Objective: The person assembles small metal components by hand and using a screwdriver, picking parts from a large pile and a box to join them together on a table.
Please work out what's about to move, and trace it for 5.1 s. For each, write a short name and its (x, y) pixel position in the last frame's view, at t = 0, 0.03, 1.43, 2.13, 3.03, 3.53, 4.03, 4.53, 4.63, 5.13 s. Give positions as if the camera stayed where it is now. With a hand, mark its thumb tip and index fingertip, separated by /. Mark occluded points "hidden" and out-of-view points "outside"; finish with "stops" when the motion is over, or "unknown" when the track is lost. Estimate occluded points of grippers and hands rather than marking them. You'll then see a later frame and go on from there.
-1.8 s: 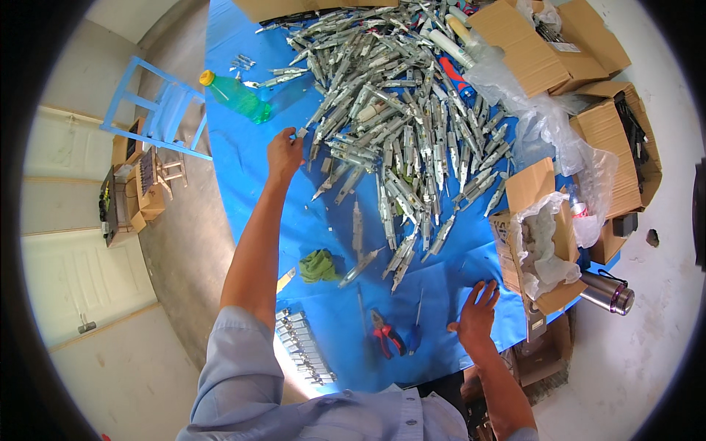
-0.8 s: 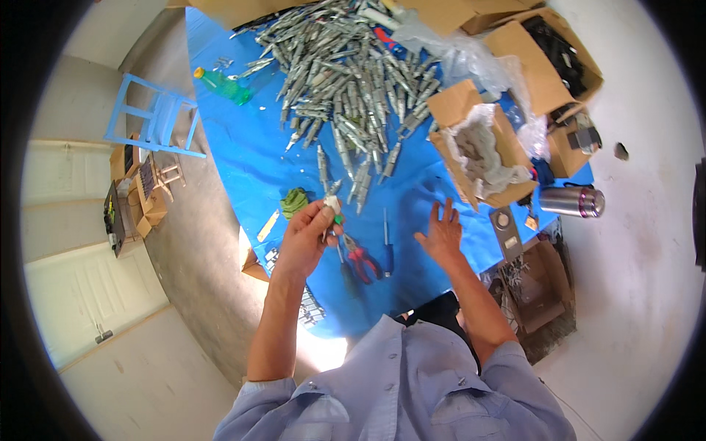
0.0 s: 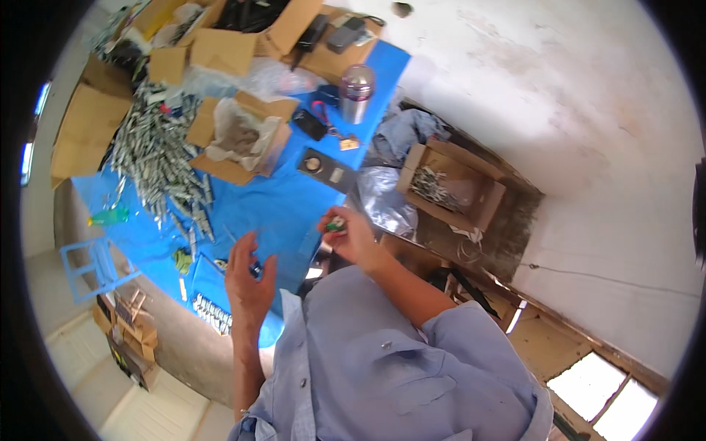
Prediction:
small white and green component: (334, 225) (352, 220) hidden hidden hidden hidden hidden hidden hidden hidden
left hand: (277, 258)/(260, 233) (275, 259)/(260, 236) (268, 310)/(263, 304) (266, 315)/(261, 311) (248, 281)/(248, 281) (298, 306)/(299, 307) (288, 330)/(286, 326) (325, 350)/(327, 348) (330, 350)/(332, 348) (313, 342)/(316, 341)
right hand: (333, 211)/(329, 217) (354, 207)/(350, 213) (393, 219)/(395, 224) (350, 227)/(356, 233) (375, 212)/(379, 217) (369, 218)/(376, 222) (317, 214)/(324, 219) (305, 220)/(314, 224) (308, 217)/(317, 221) (345, 169)/(351, 176)

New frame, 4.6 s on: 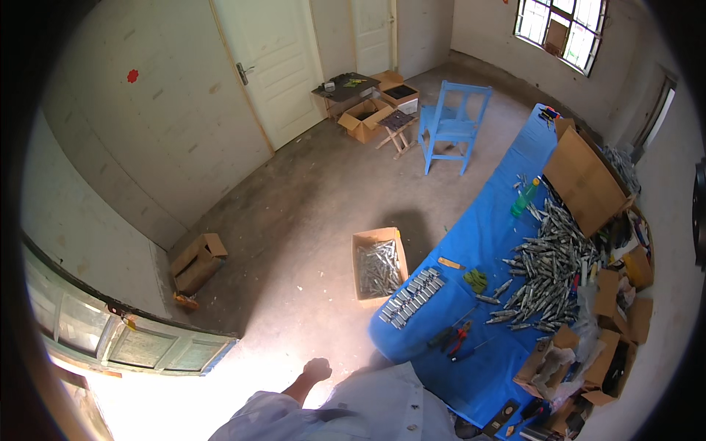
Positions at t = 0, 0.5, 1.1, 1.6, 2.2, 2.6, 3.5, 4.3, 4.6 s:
left hand: (330, 369)/(328, 368) (351, 364)/(348, 364) (346, 364)/(342, 363) (340, 326)/(337, 325) (352, 297)/(350, 295) (365, 292)/(362, 291) (394, 350)/(391, 348) (355, 296)/(353, 303) (352, 297)/(351, 305)
right hand: (471, 396)/(465, 401) (491, 420)/(485, 424) outside outside (420, 438)/(412, 438) (424, 439)/(416, 438) (450, 397)/(447, 397) (468, 387)/(475, 380) (469, 389)/(475, 385)

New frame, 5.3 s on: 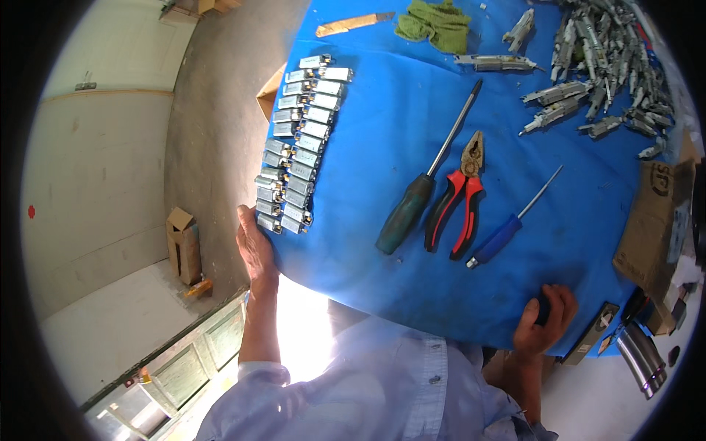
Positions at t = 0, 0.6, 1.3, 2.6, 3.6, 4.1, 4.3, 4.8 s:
long screwdriver with dark green handle: (428, 174) (428, 174) (428, 174) (428, 174) (428, 174) (412, 144) (407, 134) (396, 133)
left hand: (241, 208)/(267, 209) (252, 187)/(277, 181) (315, 249)/(314, 237) (491, 379)/(491, 379) (383, 235)/(369, 212) (389, 185)/(371, 166) (385, 174)/(364, 154) (385, 162)/(364, 143)
right hand: (536, 300)/(546, 289) (540, 283)/(549, 277) (542, 282)/(549, 278) (540, 277)/(539, 276) (546, 284)/(547, 280) stops

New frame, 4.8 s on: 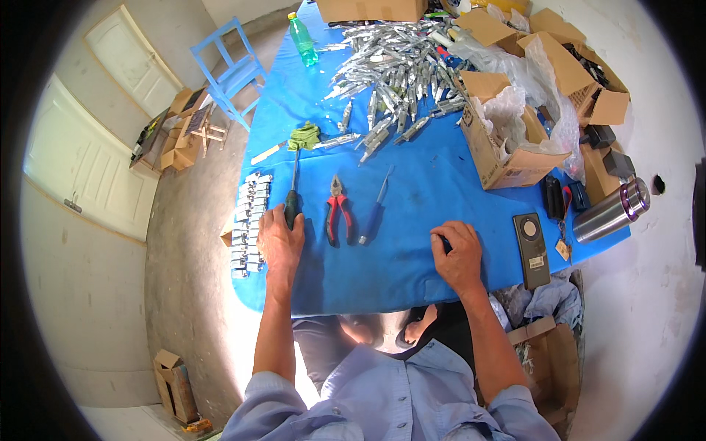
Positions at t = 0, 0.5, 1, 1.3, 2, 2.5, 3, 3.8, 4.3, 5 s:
slim gray metal component with shaft: (338, 141) (338, 141) (328, 135) (358, 222) (395, 312) (397, 322) (390, 328) (377, 334) (403, 308) (402, 302)
left hand: (298, 215)/(285, 209) (325, 157)/(319, 143) (321, 156)/(318, 157) (344, 247)/(357, 249) (379, 339)/(383, 326) (371, 338)/(375, 326) (357, 332)/(360, 323) (354, 324)/(355, 312) (359, 273)/(356, 262) (312, 203)/(300, 195)
right hand: (438, 237)/(438, 234) (438, 238)/(438, 235) (436, 238)/(437, 237) (438, 233)/(439, 230) (403, 305)/(395, 294) (414, 310)/(405, 303) (411, 324)/(403, 313) (396, 349)/(383, 333) (409, 322)/(397, 327) (409, 314)/(398, 317)

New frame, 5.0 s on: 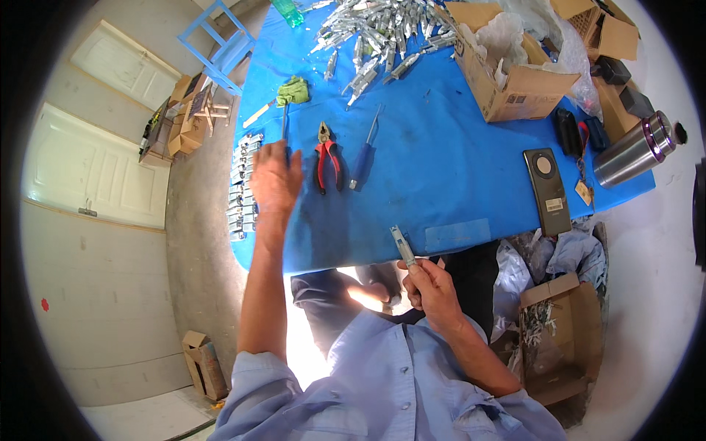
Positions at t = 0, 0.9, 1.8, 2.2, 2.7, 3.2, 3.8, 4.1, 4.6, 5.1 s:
long screwdriver with dark green handle: (284, 142) (330, 294) (326, 300) (329, 306) (332, 307) (334, 307) (330, 308) stops
slim gray metal component with shaft: (405, 251) (403, 252) (402, 255) (401, 254) (402, 254) (401, 255) (401, 260) (400, 260) (397, 261) (395, 262)
left hand: (303, 152)/(290, 145) (308, 321)/(310, 300) (301, 328)/(307, 306) (302, 332)/(307, 312) (309, 333)/(314, 316) (307, 336)/(315, 317) (302, 339)/(311, 319) (306, 338)/(309, 321) (303, 340)/(306, 322) (301, 340)/(307, 321)
right hand: (414, 265)/(402, 269) (410, 267)/(406, 273) (405, 270)/(410, 273) (406, 271)/(411, 276) (405, 269)/(409, 275) (404, 271)/(409, 275) (402, 273)/(408, 269) stops

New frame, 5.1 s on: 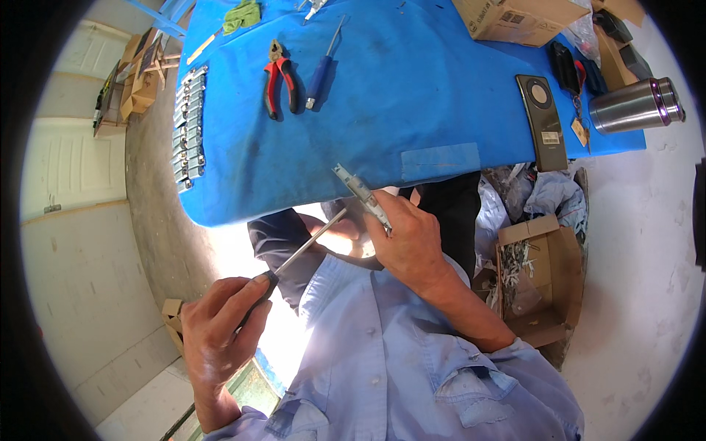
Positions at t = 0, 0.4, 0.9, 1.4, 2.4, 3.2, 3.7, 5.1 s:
long screwdriver with dark green handle: (282, 267) (278, 261) (279, 248) (286, 256) (280, 257) (284, 249) (286, 245) (305, 267)
slim gray metal component with shaft: (363, 196) (360, 190) (360, 183) (358, 189) (369, 185) (364, 191) (366, 189) (380, 193)
left hand: (260, 305)/(262, 283) (254, 299)/(262, 274) (252, 284)/(261, 259) (268, 289)/(272, 269) (262, 291)/(265, 269) (264, 281)/(270, 260) (269, 273)/(270, 254) (293, 302)/(293, 280)
right hand: (370, 216)/(376, 195) (366, 213)/(373, 199) (366, 206)/(371, 209) (366, 207)/(372, 208) (380, 199)/(372, 208) (383, 197)/(380, 211) (386, 195)/(382, 212) (377, 207)/(386, 198)

